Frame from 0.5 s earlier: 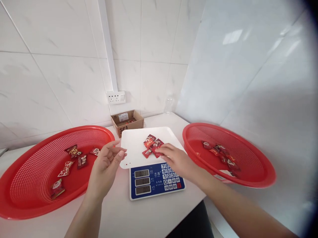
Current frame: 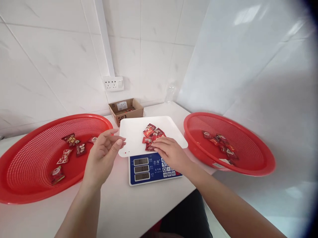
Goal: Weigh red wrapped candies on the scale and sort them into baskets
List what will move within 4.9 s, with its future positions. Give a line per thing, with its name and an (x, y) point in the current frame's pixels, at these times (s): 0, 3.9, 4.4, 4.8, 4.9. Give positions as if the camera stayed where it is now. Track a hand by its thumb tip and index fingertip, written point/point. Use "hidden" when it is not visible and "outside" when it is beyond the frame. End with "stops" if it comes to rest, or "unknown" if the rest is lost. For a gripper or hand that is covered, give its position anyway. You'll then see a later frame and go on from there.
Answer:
red plastic basket: hidden (53, 144) (66, 149) stops
left hand: (121, 139)/(118, 131) (77, 162)/(85, 148) (119, 160)/(123, 154) (159, 150)/(158, 147) (159, 151)/(158, 147)
right hand: (157, 147)/(151, 147) (171, 154)/(164, 150) (163, 145)/(155, 139) (165, 144)/(160, 139) (165, 145)/(160, 140)

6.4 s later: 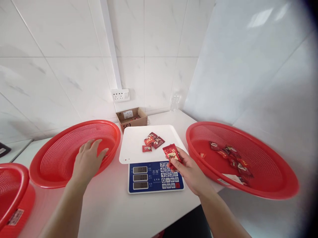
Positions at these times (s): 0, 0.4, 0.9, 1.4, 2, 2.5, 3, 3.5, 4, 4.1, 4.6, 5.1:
dark red candy packet: (102, 163) (82, 171) stops
red packet with pale lettering: (172, 156) (156, 173) (124, 163) (101, 156) stops
small red candy: (147, 149) (147, 149) (147, 149) (146, 149) hidden hidden (69, 169) stops
bright red wrapped candy: (149, 141) (149, 141) (149, 141) (149, 141) (148, 143) (137, 153) (117, 155) (96, 157) stops
pair of maroon packets with white labels: (156, 139) (156, 139) (156, 139) (156, 139) (156, 139) (156, 139) (150, 139) (150, 143) (152, 155) (152, 156) (148, 159) (149, 162)
left hand: (108, 145)/(104, 140) (156, 170)/(152, 178) (101, 148)/(101, 142) (143, 156)/(146, 147) (105, 149)/(106, 144) (136, 153)/(140, 151) (114, 147)/(115, 143) (149, 145)/(150, 138) (150, 145)/(151, 137) (148, 144)/(151, 139) (145, 149)/(145, 141) (154, 166)/(147, 142)
right hand: (171, 156)/(167, 148) (154, 180)/(150, 162) (158, 154)/(152, 148) (150, 150)/(145, 151) (151, 146)/(145, 141) (147, 154)/(145, 151) (149, 145)/(147, 141) (153, 139)/(150, 141) (153, 144)/(147, 141) (153, 146)/(148, 139) (153, 145)/(149, 141) (155, 148)/(152, 143)

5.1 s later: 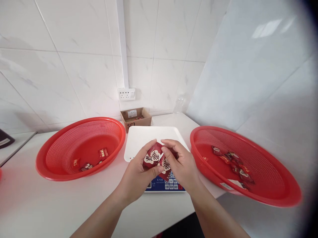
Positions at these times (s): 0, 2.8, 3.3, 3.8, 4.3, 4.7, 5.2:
white candy packet with red picture: hidden hidden hidden hidden (226, 152) (177, 144) (150, 151)
red candy with white circle: hidden hidden hidden hidden hidden (166, 138) (145, 144)
small red candy with white print: hidden hidden hidden hidden hidden (169, 158) (153, 157)
right hand: (164, 147)/(160, 142) (221, 170)/(213, 160) (229, 182)/(217, 174) (225, 180)/(218, 173) (222, 162)/(220, 157) (164, 150)/(168, 143) (146, 153)/(145, 146)

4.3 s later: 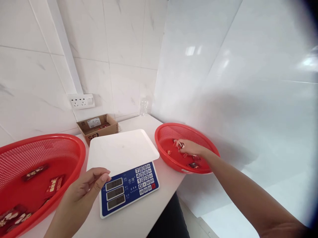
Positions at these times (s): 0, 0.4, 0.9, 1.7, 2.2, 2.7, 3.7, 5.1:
white candy packet with red picture: (180, 144) (133, 154) (104, 171) (122, 153) (114, 148) stops
red candy with white circle: hidden (127, 147) (103, 160) (87, 163) (99, 165) (119, 154) (116, 147) (116, 147)
small red candy with white print: hidden (135, 166) (118, 171) (87, 180) (95, 184) (89, 173) (104, 173) (124, 156)
slim red candy with white label: hidden hidden hidden hidden hidden (94, 180) (95, 179) (103, 178)
left hand: (107, 175)/(106, 175) (126, 178)/(122, 159) (108, 170)/(110, 157) (91, 165)/(90, 164) (104, 167)/(104, 169) (98, 167)/(99, 162) (107, 174)/(105, 169) (106, 178)/(102, 156)
right hand: (179, 153)/(178, 149) (129, 159)/(133, 151) (109, 170)/(109, 161) (127, 146)/(129, 133) (121, 158)/(117, 149) (123, 150)/(119, 142) (112, 165)/(109, 161) (119, 167)/(116, 166)

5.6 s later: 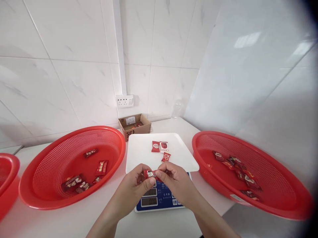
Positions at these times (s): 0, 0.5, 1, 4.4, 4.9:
slim red candy with white label: (151, 174) (144, 167) (141, 165) (160, 159) (160, 159)
left hand: (156, 176)/(153, 176) (148, 166)/(144, 173) (143, 163)/(140, 169) (153, 176)/(151, 169) (152, 175)/(153, 171)
right hand: (155, 170)/(158, 179) (188, 148)/(202, 131) (187, 156)/(197, 135) unknown

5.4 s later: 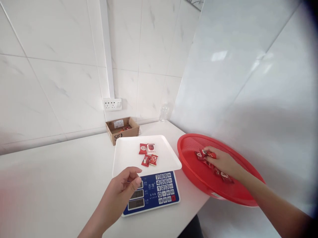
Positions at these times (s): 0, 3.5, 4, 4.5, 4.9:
red plastic basket: hidden (15, 185) (30, 180) (42, 176) (51, 171)
large red packet with round emblem: hidden outside (159, 210) (177, 186) (180, 176)
left hand: (140, 176)/(142, 174) outside/(146, 237) unknown

